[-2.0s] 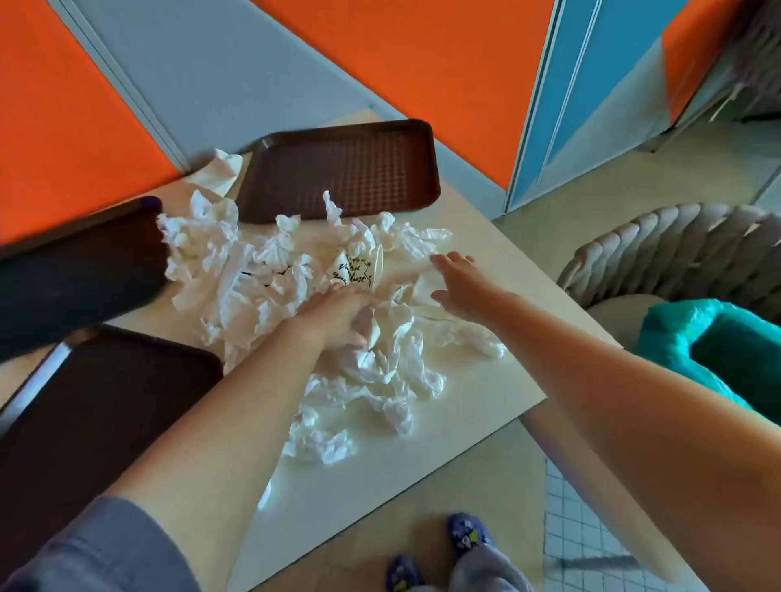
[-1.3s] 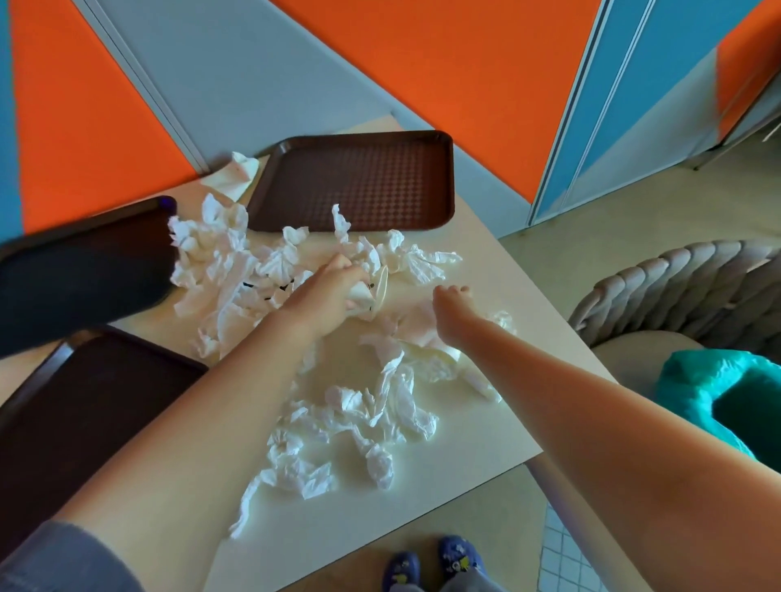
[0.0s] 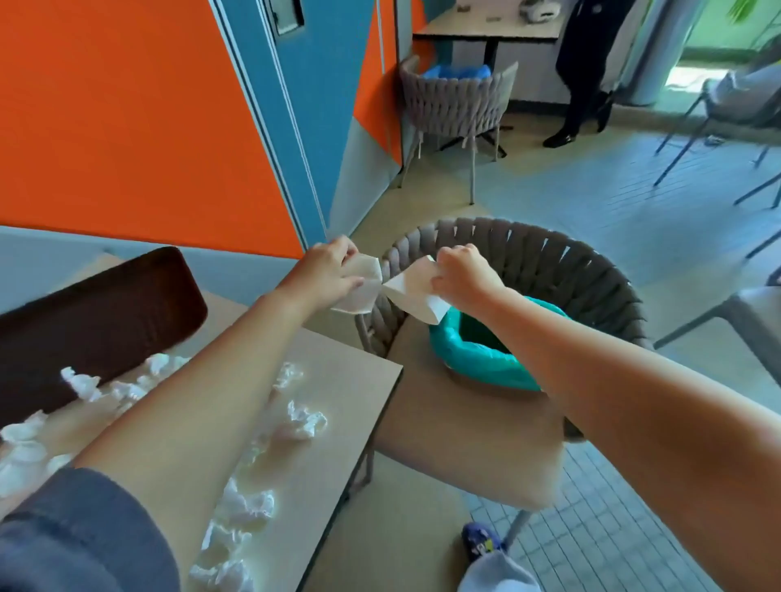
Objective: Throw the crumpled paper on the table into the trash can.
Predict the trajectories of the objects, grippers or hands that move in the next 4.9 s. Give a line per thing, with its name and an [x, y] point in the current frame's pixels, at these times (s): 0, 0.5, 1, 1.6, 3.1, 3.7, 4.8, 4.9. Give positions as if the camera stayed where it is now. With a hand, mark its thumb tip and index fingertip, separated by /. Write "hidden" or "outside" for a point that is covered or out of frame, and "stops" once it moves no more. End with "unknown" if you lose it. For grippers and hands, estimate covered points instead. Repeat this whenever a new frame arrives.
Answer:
white paper cup: [359, 283] [487, 299] [498, 333] hidden hidden hidden hidden hidden
folded white paper napkin: [416, 290] [511, 323] [504, 350] [504, 350] [504, 350] hidden hidden hidden
small crumpled white tissue: [286, 376] hidden hidden hidden [366, 366] [485, 318] hidden hidden
crumpled white tissue: [301, 422] [301, 422] [301, 422] [301, 422] [406, 362] [510, 329] hidden hidden
left hand: [363, 279]/[354, 258] [470, 303]/[480, 287] [474, 304]/[473, 287] [318, 332]/[317, 329] [364, 372]/[361, 370] [474, 304]/[479, 301] [302, 379]/[309, 365] [261, 407]/[268, 392]
right hand: [439, 274]/[441, 267] [547, 302]/[544, 296] [530, 304]/[533, 301] [374, 320]/[374, 315] [407, 363]/[399, 359] [517, 324]/[511, 326] [341, 337]/[326, 335] [306, 365]/[290, 360]

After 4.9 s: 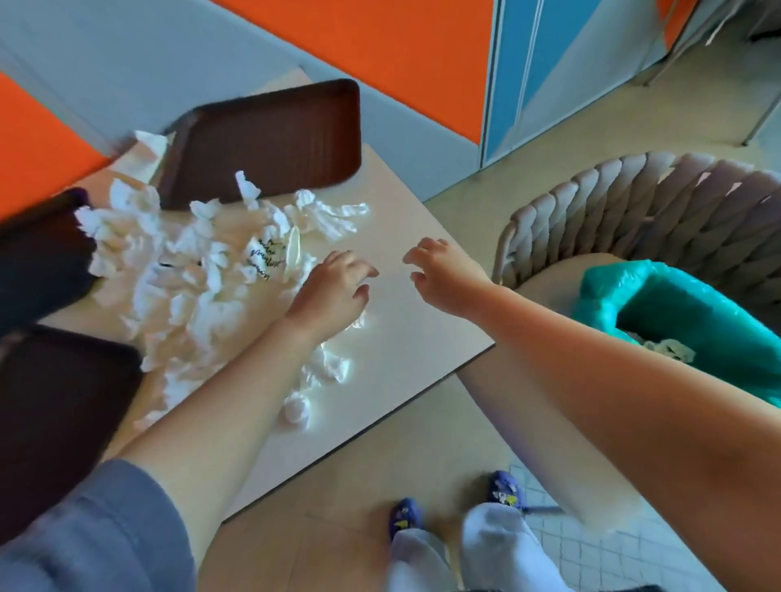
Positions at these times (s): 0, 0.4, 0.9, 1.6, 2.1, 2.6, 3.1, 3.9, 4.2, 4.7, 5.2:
crumpled white tissue: hidden hidden [292, 337] [355, 269] [562, 277] [695, 312] [662, 339] hidden hidden hidden hidden
crumpled white tissue: hidden [296, 316] [316, 314] [394, 264] [607, 273] [704, 357] hidden hidden hidden hidden hidden
twisted white tissue wad: [297, 409] [297, 409] [297, 409] [297, 409] [297, 409] [297, 409] [297, 409] [297, 409] [297, 409] [276, 400] [348, 340]
twisted white tissue: [331, 364] [331, 364] [331, 364] [331, 364] [331, 364] [331, 364] [331, 364] [331, 364] [331, 364] [319, 372] [386, 322]
left hand: [359, 287]/[371, 276] [287, 337]/[296, 293] [280, 346]/[294, 336] [339, 274]/[349, 273] [543, 268]/[551, 270] [681, 300]/[675, 303] [650, 307]/[661, 293] [344, 337]/[345, 331] [279, 413]/[271, 392] [274, 415]/[285, 406] [340, 358]/[346, 351]
right hand: [417, 267]/[405, 253] [344, 322]/[306, 304] [345, 318]/[339, 320] [427, 282]/[413, 281] [618, 295]/[603, 289] [718, 359]/[704, 354] [699, 343]/[692, 338] [383, 317]/[378, 302] [296, 390]/[287, 343] [341, 377]/[331, 368] [423, 340]/[414, 331]

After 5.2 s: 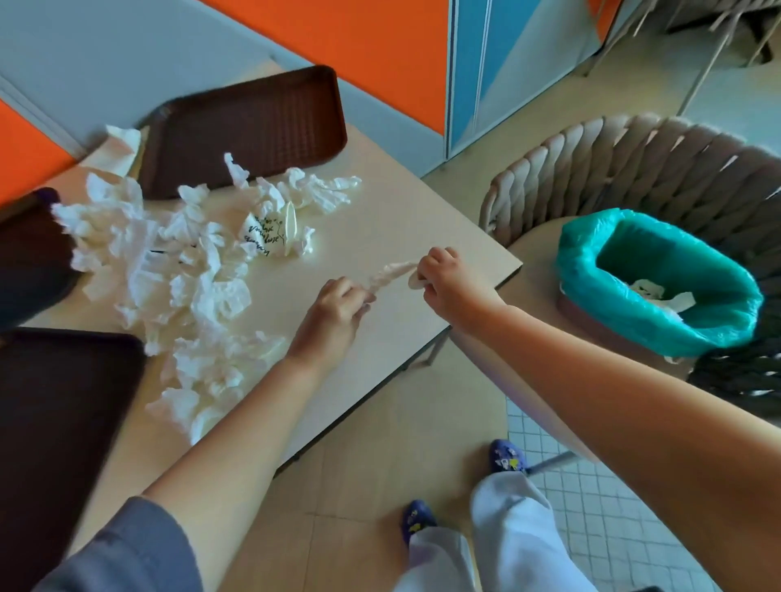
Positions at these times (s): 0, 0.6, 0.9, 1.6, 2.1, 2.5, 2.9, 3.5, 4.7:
twisted white tissue wad: [367, 290] [585, 207] [676, 237] hidden hidden hidden hidden hidden hidden
twisted white tissue: [400, 272] [613, 234] [668, 268] [706, 279] hidden hidden hidden hidden hidden
crumpled white tissue: hidden hidden hidden hidden [269, 393] [269, 393] [269, 393] [281, 400] [632, 242]
crumpled white tissue: [261, 349] [261, 349] [261, 349] [261, 349] [261, 349] [261, 349] [273, 339] [291, 322] [667, 224]
left hand: [361, 309]/[365, 302] [563, 224]/[573, 214] [644, 246]/[644, 242] [569, 251]/[588, 245] [424, 277]/[417, 262] [287, 378]/[274, 350] [269, 422]/[255, 392] [268, 414]/[280, 399] [620, 247]/[619, 240]
right hand: [437, 285]/[427, 278] [638, 247]/[628, 242] [691, 288]/[682, 282] [630, 251]/[622, 241] [455, 246]/[442, 229] [326, 326]/[303, 300] [276, 359]/[228, 355] [329, 363]/[302, 349] [653, 273]/[643, 266]

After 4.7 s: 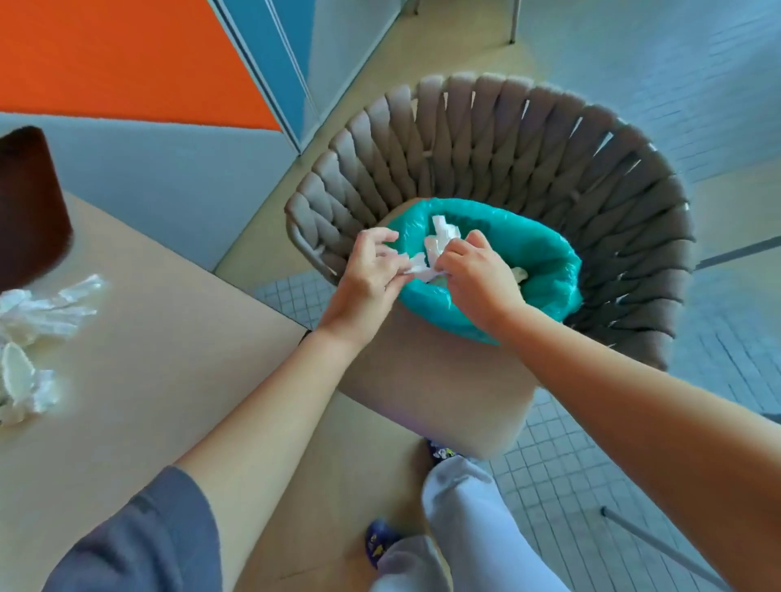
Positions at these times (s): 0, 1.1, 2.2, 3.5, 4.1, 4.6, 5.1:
crumpled white tissue: [441, 238] [457, 289] hidden hidden hidden hidden hidden
crumpled white tissue: outside outside outside [11, 458] [311, 266] [464, 253] hidden
crumpled white tissue: outside outside outside outside [344, 242] [484, 273] [495, 275]
left hand: [403, 279]/[401, 269] [260, 342]/[272, 320] outside outside [295, 274]/[305, 254] [439, 259]/[458, 224] [351, 295]/[365, 267]
right hand: [457, 285]/[444, 281] [316, 298]/[301, 287] outside [31, 403]/outside [374, 252]/[359, 232] [509, 284]/[499, 254] [414, 274]/[404, 253]

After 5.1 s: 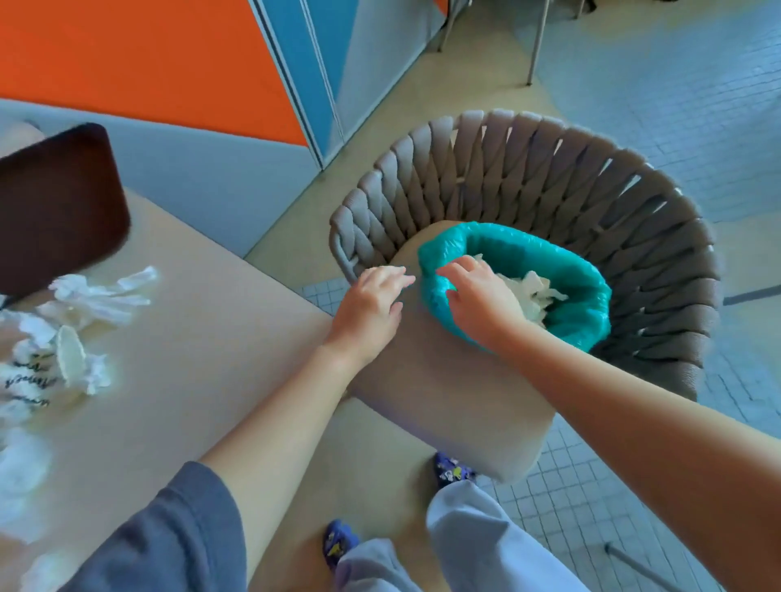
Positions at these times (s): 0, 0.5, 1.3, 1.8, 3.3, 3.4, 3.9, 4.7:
small white tissue wad: hidden hidden outside outside [221, 369] [254, 349] [440, 266] hidden
white tissue scrap: hidden hidden [4, 524] outside [271, 322] [299, 309] [478, 273] [496, 298]
left hand: [391, 307]/[406, 281] [142, 431]/[151, 398] outside outside [232, 369]/[219, 328] [269, 353]/[250, 312] [439, 275]/[436, 252] [474, 282]/[489, 275]
right hand: [453, 290]/[442, 270] [194, 382]/[173, 363] outside/[19, 503] outside [283, 312]/[272, 307] [312, 303]/[298, 296] [498, 268]/[487, 268] [517, 303]/[506, 297]

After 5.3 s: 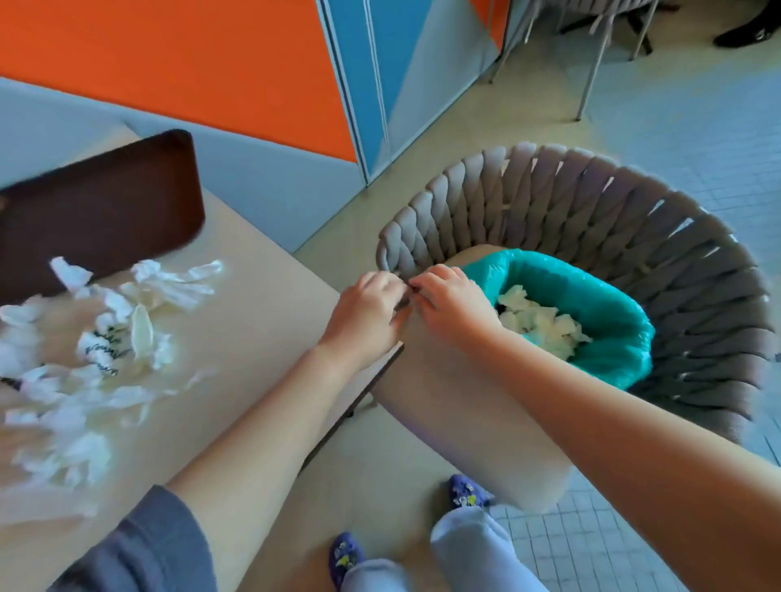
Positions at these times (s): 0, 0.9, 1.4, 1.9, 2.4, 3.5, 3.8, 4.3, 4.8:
large crumpled white tissue: [55, 478] [55, 478] [38, 502] outside [60, 388] [229, 340] [242, 323] [229, 328] [212, 355]
long white tissue strip: [153, 395] [129, 410] [116, 418] [119, 365] [171, 314] [335, 313] [343, 311] [349, 303] [352, 303]
left hand: [410, 305]/[404, 296] [40, 517]/outside outside outside outside/[13, 351] [322, 330]/[316, 296] [289, 362]/[280, 330] [234, 355]/[241, 345] [147, 376]/[138, 346]
right hand: [412, 295]/[409, 286] [47, 482]/[17, 460] [101, 453]/[59, 415] [69, 426]/[64, 357] [175, 346]/[162, 351] [338, 326]/[327, 301] [354, 311]/[342, 306] [363, 303]/[351, 295] [366, 303]/[356, 294]

